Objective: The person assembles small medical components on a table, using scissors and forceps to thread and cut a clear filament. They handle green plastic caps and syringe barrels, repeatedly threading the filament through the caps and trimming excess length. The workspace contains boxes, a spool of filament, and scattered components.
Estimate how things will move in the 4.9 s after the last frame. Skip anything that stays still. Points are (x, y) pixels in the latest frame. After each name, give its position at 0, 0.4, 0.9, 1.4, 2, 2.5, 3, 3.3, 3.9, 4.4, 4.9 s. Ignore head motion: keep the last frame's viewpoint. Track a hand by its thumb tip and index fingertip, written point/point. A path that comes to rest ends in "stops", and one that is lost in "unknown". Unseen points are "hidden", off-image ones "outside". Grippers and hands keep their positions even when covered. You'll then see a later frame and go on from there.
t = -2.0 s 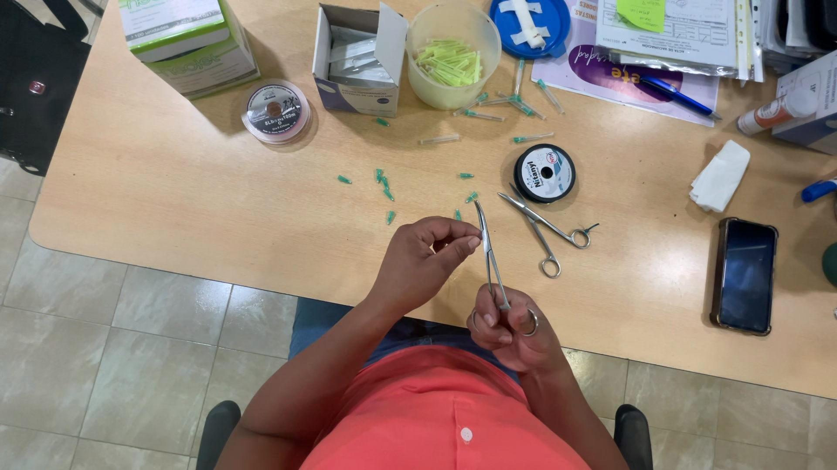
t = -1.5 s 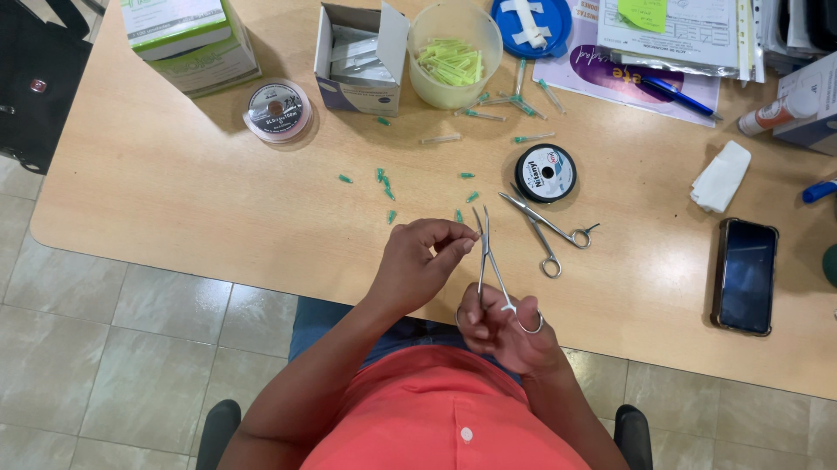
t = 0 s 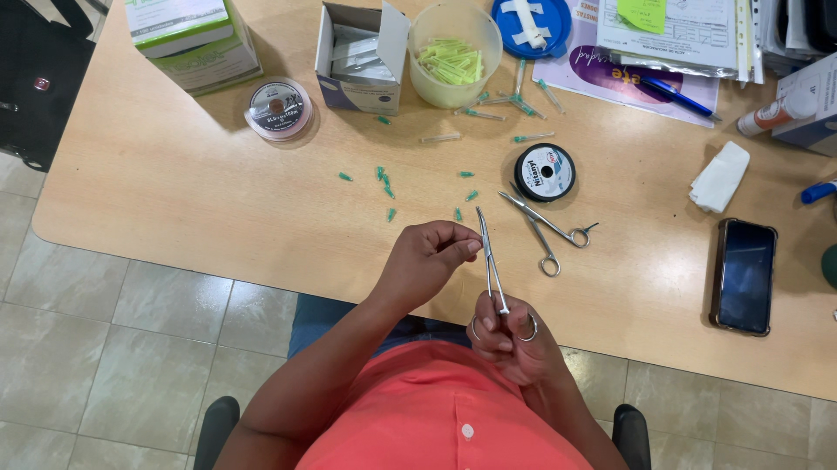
steel forceps: (493, 274) (504, 272) (497, 294) (497, 296) (497, 300) (495, 303) (500, 322) (538, 299) (508, 265) stops
yellow-hub needle with filament: (479, 244) (477, 245) (475, 251) (474, 254) (473, 256) (472, 256) (460, 252) (448, 239) (461, 256) (466, 266) (468, 254)
left hand: (474, 244)/(481, 242) (471, 240)/(479, 240) (472, 250)/(473, 257) (470, 254)/(475, 256) (469, 256)/(473, 260) (467, 257)/(470, 263) (457, 254)/(460, 252) (443, 238)/(454, 232) (457, 256)/(462, 252) (461, 268)/(469, 267) (458, 248)/(466, 236)
right hand: (522, 305)/(487, 324) (535, 304)/(478, 317) (489, 342)/(495, 333) (495, 341)/(494, 339) (494, 346)/(496, 343) (488, 347)/(492, 342) (492, 369)/(495, 333) (545, 338)/(563, 299) (478, 258)/(471, 250) (481, 243)/(472, 248) (473, 254)/(471, 257)

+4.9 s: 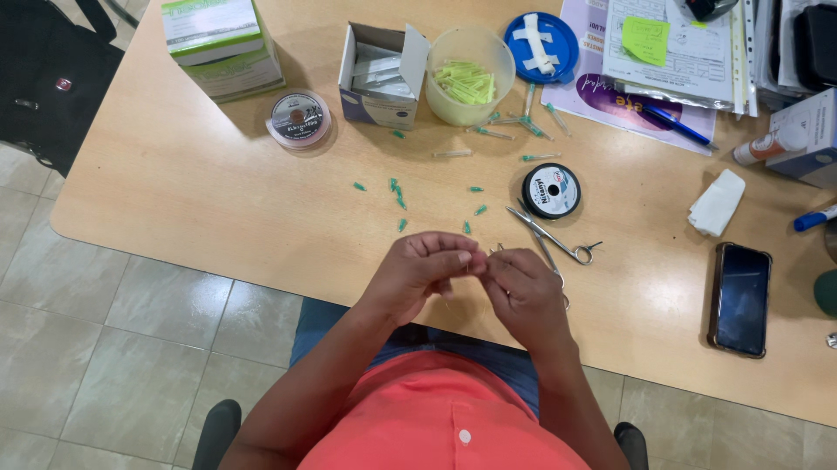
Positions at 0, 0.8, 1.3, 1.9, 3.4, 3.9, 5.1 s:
yellow-hub needle with filament: (477, 265) (480, 285) (493, 314) (506, 298) (480, 248) (489, 288) (480, 277)
left hand: (469, 259)/(476, 247) (472, 295)/(484, 280) (484, 326)/(498, 311) (496, 302)/(506, 282) (476, 264)/(488, 244) (487, 303)/(499, 285) (484, 293)/(486, 276)
right hand: (482, 265)/(480, 268) (485, 282)/(480, 282) (504, 283)/(501, 280) (515, 298)/(510, 297) (496, 273)/(498, 275) (511, 269)/(510, 267) (513, 283)/(518, 268)

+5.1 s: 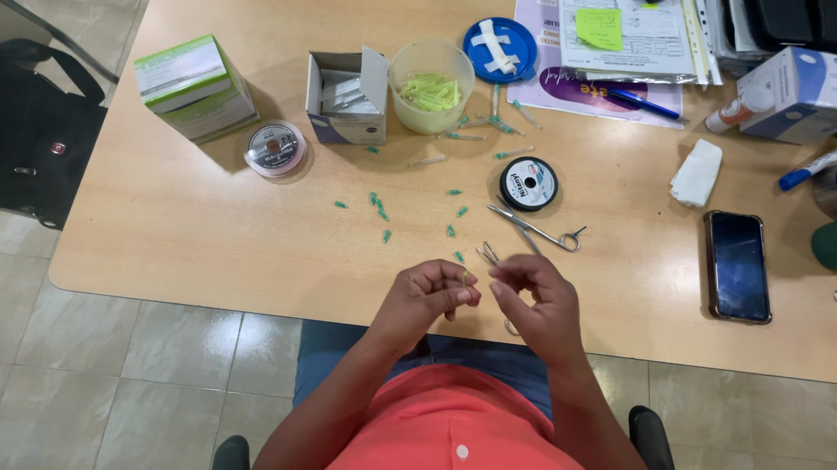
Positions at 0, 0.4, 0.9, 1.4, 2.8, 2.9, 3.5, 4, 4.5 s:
yellow-hub needle with filament: (467, 279) (470, 290) (466, 291) (468, 293) (451, 279) (451, 277) (449, 283) (491, 259) (516, 247)
clear needle cap: (426, 161) (426, 161) (426, 161) (426, 161) (426, 161) (426, 161) (426, 161) (447, 189) (473, 226)
left hand: (472, 294)/(473, 277) (472, 309)/(473, 296) (467, 299)/(462, 269) (463, 300)/(467, 273) (454, 299)/(460, 274) (456, 298)/(462, 275) (453, 296)/(457, 276) (436, 180)/(439, 157) (458, 232)/(475, 227)
right hand: (498, 280)/(500, 265) (472, 301)/(471, 263) (473, 292)/(471, 284) (475, 290)/(474, 286) (463, 302)/(455, 286) (461, 301)/(457, 288) (464, 297)/(462, 292) (495, 263)/(491, 265) (517, 248)/(519, 249)

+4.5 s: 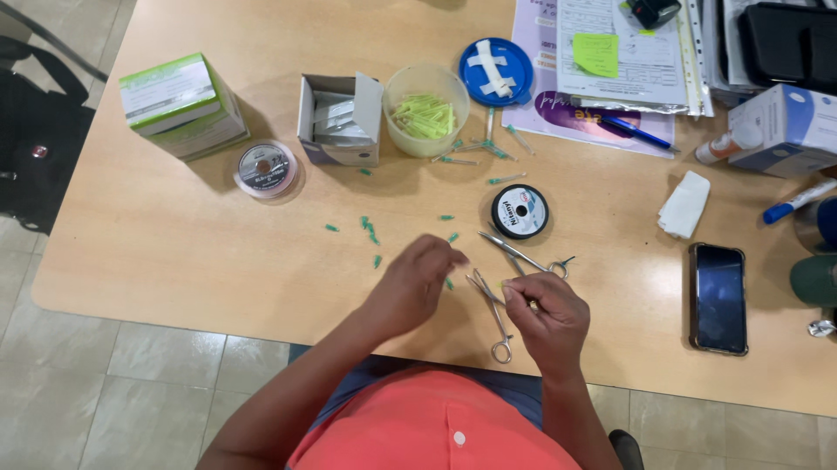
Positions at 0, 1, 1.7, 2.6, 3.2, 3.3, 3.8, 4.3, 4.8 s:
yellow-hub needle with filament: (506, 285) (475, 293) (471, 301) (472, 312) (465, 304) (465, 304) (470, 306) stops
clear needle cap: (464, 266) (461, 289) (459, 298) (460, 313) (455, 306) (455, 306) (457, 309) (462, 309) (465, 310)
left hand: (450, 265)/(466, 261) (444, 292)/(468, 286) (449, 303)/(466, 298) (464, 315)/(461, 310) (457, 304)/(458, 304) (458, 305)/(459, 304) (460, 308)/(462, 306) stops
right hand: (507, 285)/(509, 286) (479, 297)/(483, 299) (466, 307)/(471, 290) (462, 317)/(468, 275) (479, 314)/(470, 311) (471, 316)/(468, 301) (479, 303)/(480, 306) (492, 308)/(486, 318) (488, 313)/(482, 319)

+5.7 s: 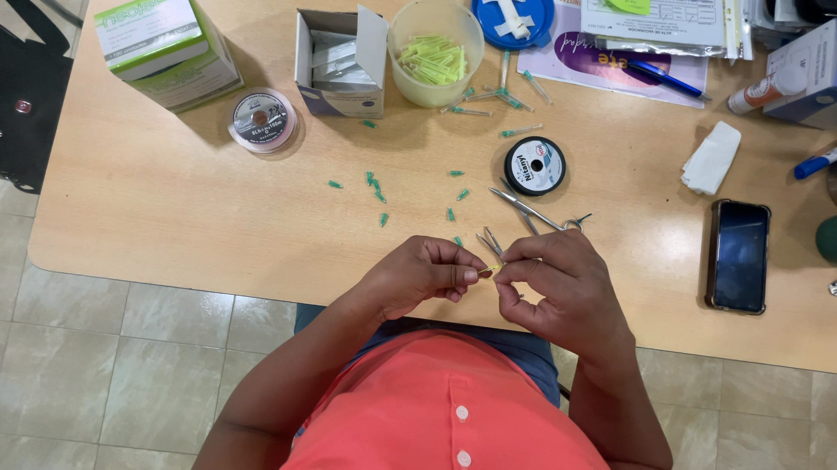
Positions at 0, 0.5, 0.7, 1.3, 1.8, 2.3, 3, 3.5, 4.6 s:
yellow-hub needle with filament: (493, 270) (493, 272) (491, 271) (488, 277) (494, 292) (491, 282) (491, 277) (501, 257) (459, 54)
clear needle cap: (481, 274) (481, 275) (481, 275) hidden hidden hidden (481, 276) (488, 262) (458, 45)
left hand: (478, 279)/(483, 269) (478, 279)/(483, 269) (476, 280)/(482, 270) (484, 288)/(487, 277) (481, 292)/(483, 286) (486, 289)/(487, 283) (484, 276)/(484, 259) (483, 273)/(484, 261) (445, 251)/(450, 244)
right hand: (506, 271)/(502, 281) (510, 270)/(504, 282) (506, 271)/(499, 281) (490, 277)/(489, 272) (494, 300)/(493, 279) (494, 293)/(494, 283) (492, 281)/(498, 270) (500, 259)/(517, 252) (467, 69)/(470, 60)

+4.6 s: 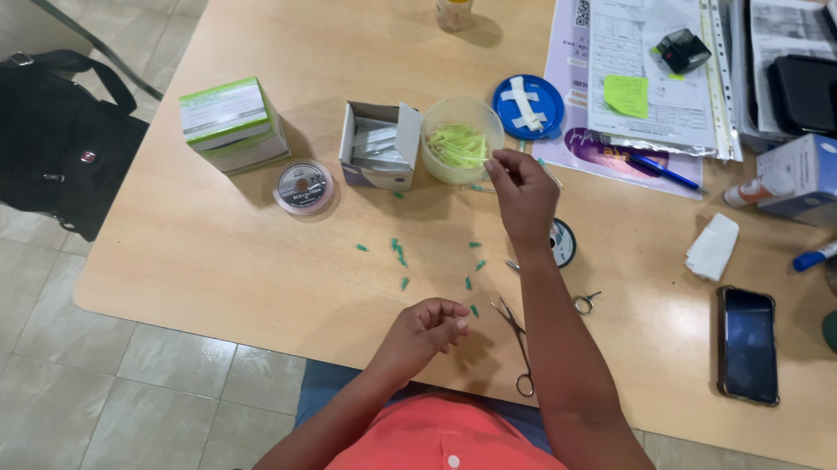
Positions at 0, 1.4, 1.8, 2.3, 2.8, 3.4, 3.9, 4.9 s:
bunch of green needle hubs: (399, 252) (399, 252) (399, 252) (419, 244) (438, 237) (431, 247) stops
left hand: (463, 322)/(467, 315) (468, 356)/(468, 369) (423, 326)/(428, 320) (439, 251)/(434, 247) (427, 217)/(429, 217) (465, 304)/(459, 280) (396, 225)/(405, 198) (413, 250)/(422, 255)
right hand: (490, 163)/(494, 155) (484, 348)/(479, 352) (551, 308)/(541, 303) (476, 244)/(475, 249) (465, 204)/(456, 204) (477, 267)/(482, 265) (418, 288)/(454, 231) (427, 257)/(420, 239)

